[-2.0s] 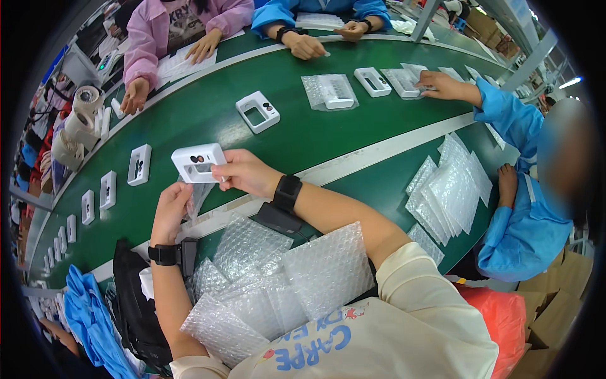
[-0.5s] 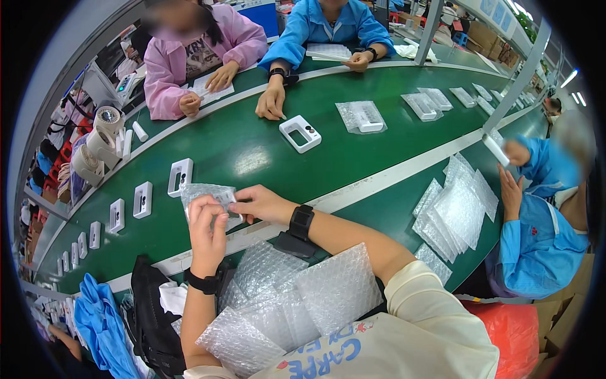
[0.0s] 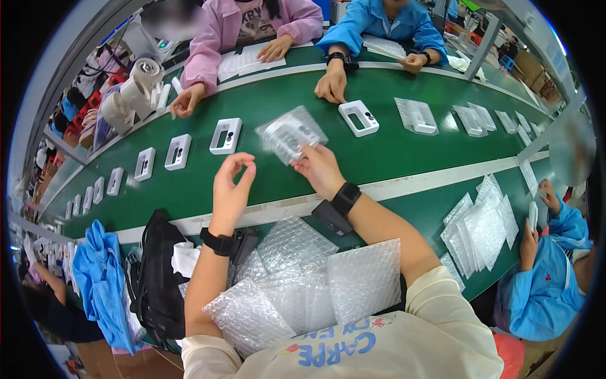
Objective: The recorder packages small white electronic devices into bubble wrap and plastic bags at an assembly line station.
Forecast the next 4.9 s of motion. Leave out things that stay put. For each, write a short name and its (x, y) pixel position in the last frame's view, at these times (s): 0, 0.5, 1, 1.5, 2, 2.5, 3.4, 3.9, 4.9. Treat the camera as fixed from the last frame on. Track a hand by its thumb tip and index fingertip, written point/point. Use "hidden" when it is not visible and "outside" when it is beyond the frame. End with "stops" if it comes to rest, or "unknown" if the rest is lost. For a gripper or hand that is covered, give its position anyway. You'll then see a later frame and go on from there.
white plastic device: (294, 137) (308, 130) (385, 122) stops
bubble wrap bag: (291, 135) (307, 129) (384, 122) stops
white plastic device: (177, 152) (177, 152) (177, 152) (207, 151) (295, 143) (309, 141) (289, 150) (286, 150) (276, 146)
bubble wrap bag: (365, 280) (365, 280) (365, 280) (365, 280) (365, 280) (365, 280) (350, 270) (349, 267) (251, 192)
left hand: (251, 168)/(250, 161) (177, 164)/(176, 159) (190, 180)/(178, 161) (190, 180)/(185, 169) (230, 167)/(223, 164) (272, 181)/(269, 175) (323, 245)/(329, 233) (323, 235)/(326, 228) (266, 217)/(271, 205)
right hand: (298, 145)/(295, 151) (316, 140)/(315, 144) (295, 150)/(299, 153) (285, 159)/(289, 161) (268, 183)/(260, 186) (273, 169)/(264, 172) (282, 165)/(272, 163) (286, 161)/(273, 161) (293, 154)/(279, 154)

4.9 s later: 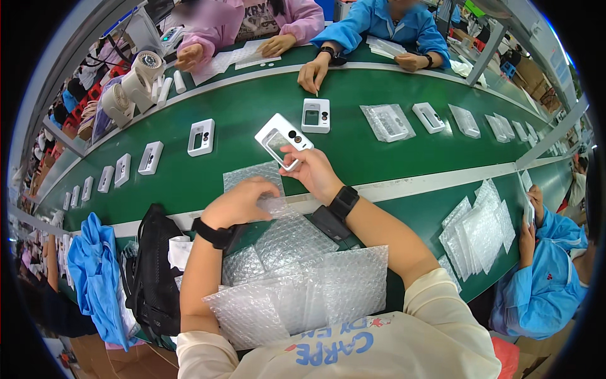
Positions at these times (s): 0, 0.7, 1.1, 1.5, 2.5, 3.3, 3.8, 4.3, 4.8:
white plastic device: (284, 141) (269, 157) (265, 167) (267, 164) (290, 134) (315, 127) (349, 129) stops
bubble wrap bag: (254, 188) (245, 185) (237, 150) (258, 162) (291, 131) (314, 126) (348, 130) stops
white plastic device: (150, 157) (150, 157) (150, 157) (150, 157) (150, 157) (150, 157) (150, 157) (150, 157) (200, 142)
left hand: (267, 213)/(273, 201) (241, 175)/(240, 170) (238, 159)/(233, 161) (281, 179)/(276, 175) (287, 176)/(281, 175) (230, 154)/(229, 158) (191, 162)/(187, 154) (208, 167)/(199, 150) (214, 170)/(206, 152)
right hand: (297, 151)/(283, 150) (283, 168)/(272, 161) (277, 174)/(271, 174) (281, 173)/(277, 179) (308, 144)/(301, 147) (319, 141)/(321, 146) (300, 149)/(308, 157) (294, 152)/(303, 159) (293, 152)/(302, 160)

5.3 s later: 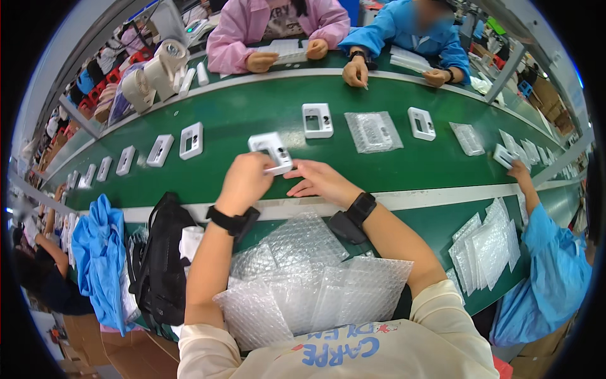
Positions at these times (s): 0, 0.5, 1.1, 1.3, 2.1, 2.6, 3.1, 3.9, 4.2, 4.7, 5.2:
white plastic device: (271, 153) (300, 143) (306, 148) (308, 149) (315, 136) (316, 136) (303, 148) (299, 161) (285, 173) (313, 142) (346, 128)
bubble wrap bag: (377, 288) (377, 288) (377, 288) (377, 288) (256, 153) (275, 192) (275, 188) (279, 152) (276, 173) (310, 140) (343, 126)
left hand: (267, 172)/(268, 167) (309, 181)/(313, 174) (353, 251)/(358, 239) (363, 273)/(374, 258) (259, 162)/(263, 154) (271, 219)/(283, 191) (270, 188)/(262, 185) (286, 170)/(282, 167) (294, 171)/(287, 166) (287, 163)/(288, 144) (207, 143)/(204, 132)
right hand: (297, 169)/(292, 171) (318, 160)/(314, 143) (318, 160)/(313, 139) (316, 162)/(310, 141) (323, 149)/(315, 141) (323, 151)/(315, 142) (310, 163)/(306, 151) (301, 169)/(297, 165) (299, 166)/(295, 163) (327, 144)/(320, 142) (352, 140)/(358, 140)

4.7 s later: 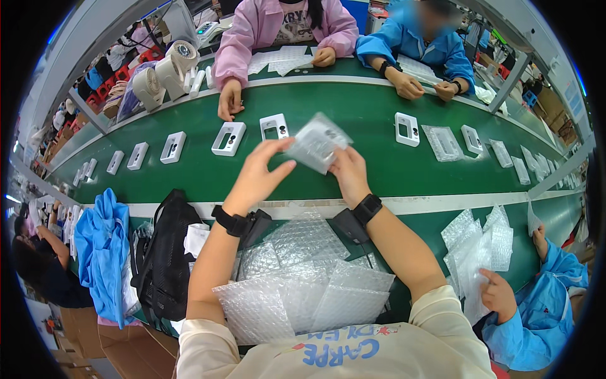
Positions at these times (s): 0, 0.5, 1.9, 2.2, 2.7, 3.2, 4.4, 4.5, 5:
white plastic device: (320, 145) (352, 134) (376, 143) stops
bubble wrap bag: (317, 143) (349, 132) (375, 143) stops
white plastic device: (228, 138) (228, 138) (284, 145) (310, 155) (315, 161) (320, 146) (313, 152) stops
bubble wrap bag: (362, 278) (362, 278) (362, 278) (362, 278) (361, 281) (280, 198) (316, 170) (313, 173) (285, 170)
left hand: (295, 165)/(296, 147) (216, 144)/(213, 133) (286, 175)/(287, 167) (317, 194)/(322, 187) (344, 280)/(356, 266) (270, 177)/(268, 171) (300, 174)/(299, 170) (299, 172)/(297, 166) (296, 160)/(295, 155)
right hand: (333, 149)/(327, 146) (358, 146)/(363, 146) (305, 172)/(293, 177) (317, 164)/(306, 161) (325, 167)/(317, 159) (337, 153)/(331, 150) (346, 148)/(338, 148) (345, 148)/(336, 148) (348, 152)/(338, 148)

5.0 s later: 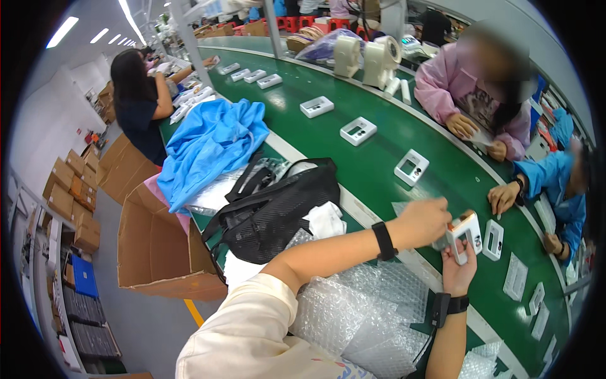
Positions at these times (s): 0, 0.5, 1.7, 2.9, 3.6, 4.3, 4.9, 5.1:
white plastic device: (464, 236) (452, 239) (444, 237) (442, 227) (479, 234) (507, 259) stops
bubble wrap bag: (424, 223) (427, 222) (414, 216) (434, 220) (477, 229) (500, 253) stops
left hand: (442, 225)/(443, 221) (431, 212)/(433, 204) (433, 218)/(432, 215) (441, 230)/(441, 227) (440, 214)/(443, 204) (402, 192)/(401, 172) (403, 198)/(407, 180) (402, 197)/(406, 179)
right hand: (468, 246)/(464, 236) (455, 241)/(455, 236) (447, 238)/(447, 235) (436, 240)/(441, 234) (488, 242)/(481, 234) (493, 256)/(488, 256) (489, 248)/(483, 256) (487, 244)/(480, 251)

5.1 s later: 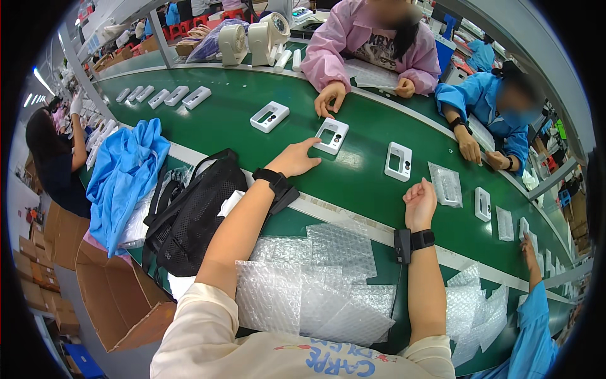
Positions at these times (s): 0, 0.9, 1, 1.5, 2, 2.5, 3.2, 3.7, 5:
white plastic device: (330, 135) (363, 142) (361, 145) (383, 165) (430, 178) stops
bubble wrap bag: (342, 250) (342, 250) (342, 250) (342, 250) (342, 250) (357, 249) (359, 242) (360, 241) (372, 220)
left hand: (319, 161)/(318, 143) (328, 166)/(328, 151) (326, 167)/(327, 154) (343, 181)/(336, 176) (374, 222)/(378, 208) (349, 269)/(367, 246) (353, 268)/(363, 250) (334, 251)/(368, 244) (367, 206)/(377, 196)
right hand: (426, 179)/(422, 188) (414, 179)/(410, 186) (412, 178)/(409, 185) (363, 190)/(354, 196) (387, 185)/(376, 179) unknown

